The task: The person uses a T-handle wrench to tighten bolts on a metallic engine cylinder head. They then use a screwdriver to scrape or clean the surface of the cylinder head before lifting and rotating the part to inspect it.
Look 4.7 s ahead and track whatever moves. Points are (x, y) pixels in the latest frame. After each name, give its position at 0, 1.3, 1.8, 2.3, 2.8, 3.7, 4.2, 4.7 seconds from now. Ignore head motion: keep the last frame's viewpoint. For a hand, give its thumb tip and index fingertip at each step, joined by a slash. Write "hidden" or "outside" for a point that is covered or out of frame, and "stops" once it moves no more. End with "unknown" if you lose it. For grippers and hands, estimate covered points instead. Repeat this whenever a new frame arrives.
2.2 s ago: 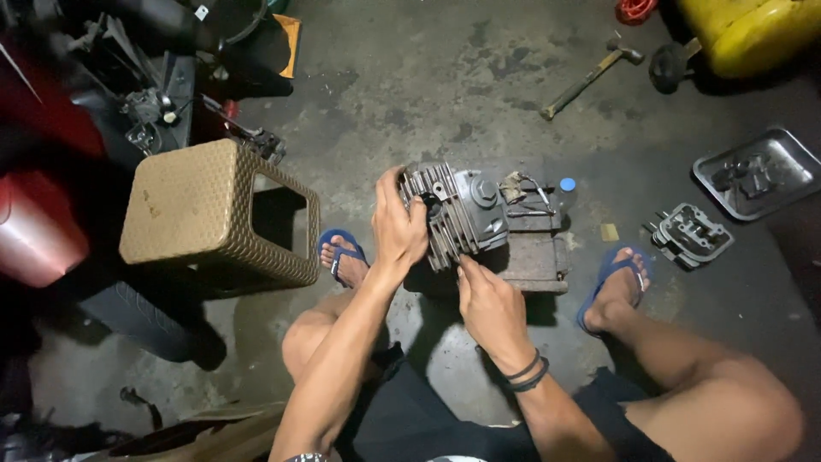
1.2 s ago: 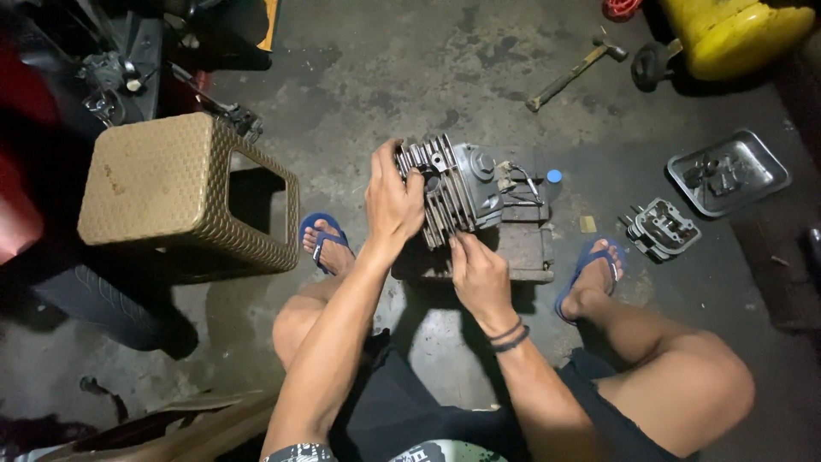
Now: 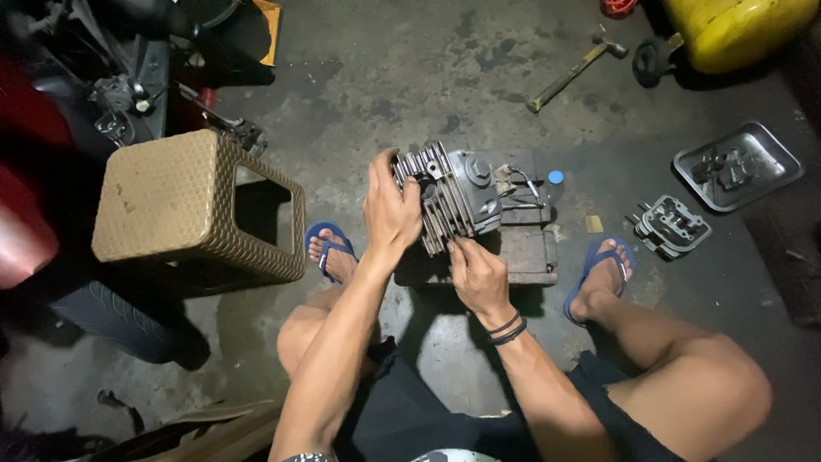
finned metal cylinder head: (445, 195) (435, 192) (428, 187) (434, 190) (444, 194) (451, 223) (452, 232) (456, 236)
small thin screwdriver: (453, 239) (473, 244) (467, 246) (502, 227) (506, 228) (518, 246) stops
left hand: (411, 182)/(396, 149) (393, 177)/(380, 151) (381, 175)/(369, 152) (393, 176)/(376, 154) (410, 183)/(389, 153) (421, 228)/(395, 182) (427, 244)/(402, 197) (398, 183)/(389, 191)
right hand: (454, 242)/(452, 246) (469, 261)/(460, 251) (475, 257)/(456, 262) (483, 228)/(508, 208) (495, 226)/(502, 216) (501, 246)/(501, 242) (503, 250)/(508, 244) (505, 250)/(510, 243)

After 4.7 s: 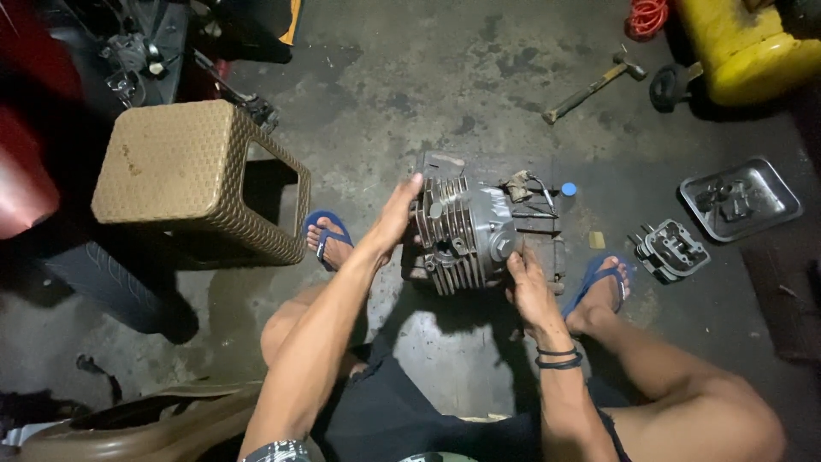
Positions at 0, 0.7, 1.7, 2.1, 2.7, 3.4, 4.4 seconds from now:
finned metal cylinder head: (466, 235) (471, 239) (482, 182) (462, 167) (338, 148) (470, 186) (478, 191)
small thin screwdriver: (522, 249) (526, 254) (559, 170) hidden hidden hidden hidden
left hand: (415, 175)/(401, 183) (438, 195)/(431, 189) (448, 225)/(427, 147) (419, 161)/(405, 98) (269, 141)/(257, 98) (431, 169)/(419, 126) (453, 169)/(448, 134)
right hand: (515, 254)/(518, 248) (513, 252)/(519, 251) (562, 178)/(522, 160) (531, 160)/(514, 158) (401, 149)/(414, 114) (530, 181)/(512, 185) (525, 178)/(518, 185)

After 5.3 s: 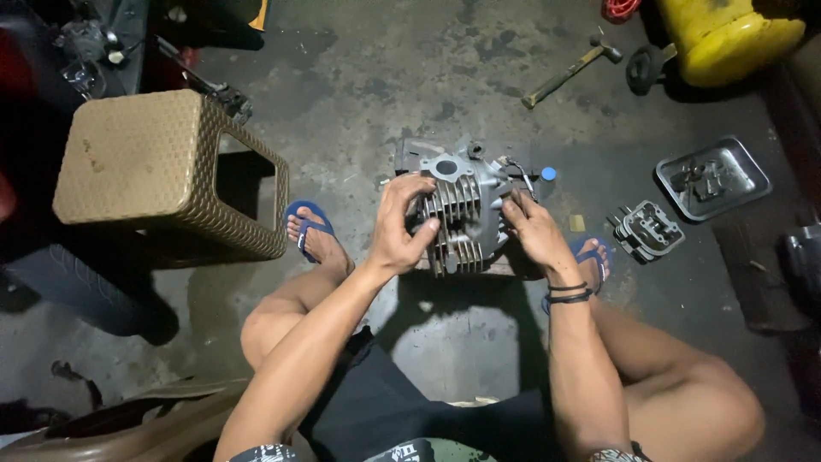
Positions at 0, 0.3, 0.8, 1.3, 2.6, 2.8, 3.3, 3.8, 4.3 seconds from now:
finned metal cylinder head: (462, 214) (457, 217) (460, 215) (463, 212) (467, 172) (470, 169) (469, 173) (477, 181) (481, 172)
left hand: (439, 221)/(432, 188) (426, 179)/(414, 153) (430, 171)/(439, 155) (430, 164)/(435, 148) (443, 122)/(441, 110) (441, 125)/(441, 112) (458, 150)/(436, 121) (459, 151)/(446, 125) (473, 158)/(450, 121)
right hand: (505, 203)/(511, 194) (500, 210)/(504, 197) (508, 205)/(510, 203) (515, 204)/(506, 207) (501, 169)/(510, 179) (502, 167)/(505, 177) (489, 177)/(491, 185) (504, 193)/(500, 205) (510, 195)/(506, 212)

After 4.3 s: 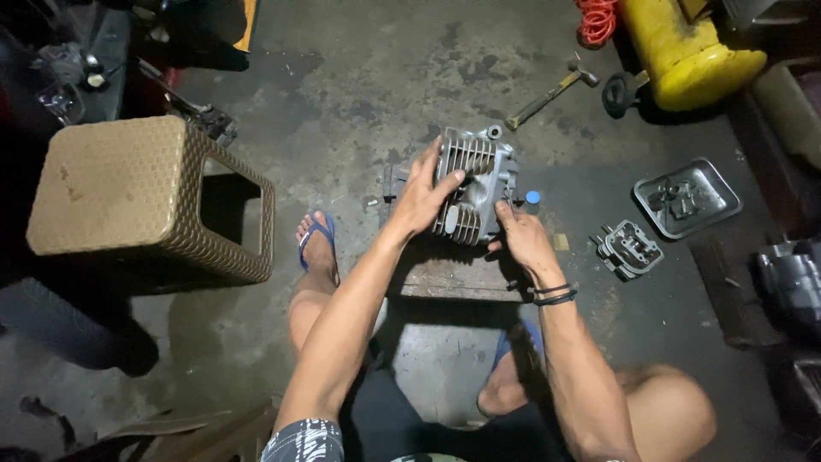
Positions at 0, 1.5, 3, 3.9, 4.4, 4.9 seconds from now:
finned metal cylinder head: (472, 187) (454, 172) (456, 185) stops
left hand: (465, 174)/(441, 139) (450, 186)/(424, 134) (442, 171)/(418, 158) (424, 170)/(408, 153) (422, 171)/(412, 155) (424, 172)/(414, 158)
right hand: (499, 209)/(495, 226) (472, 165)/(493, 150) (529, 126)/(528, 141) (512, 192)/(520, 194) (511, 180)/(515, 173) (533, 158)/(537, 155)

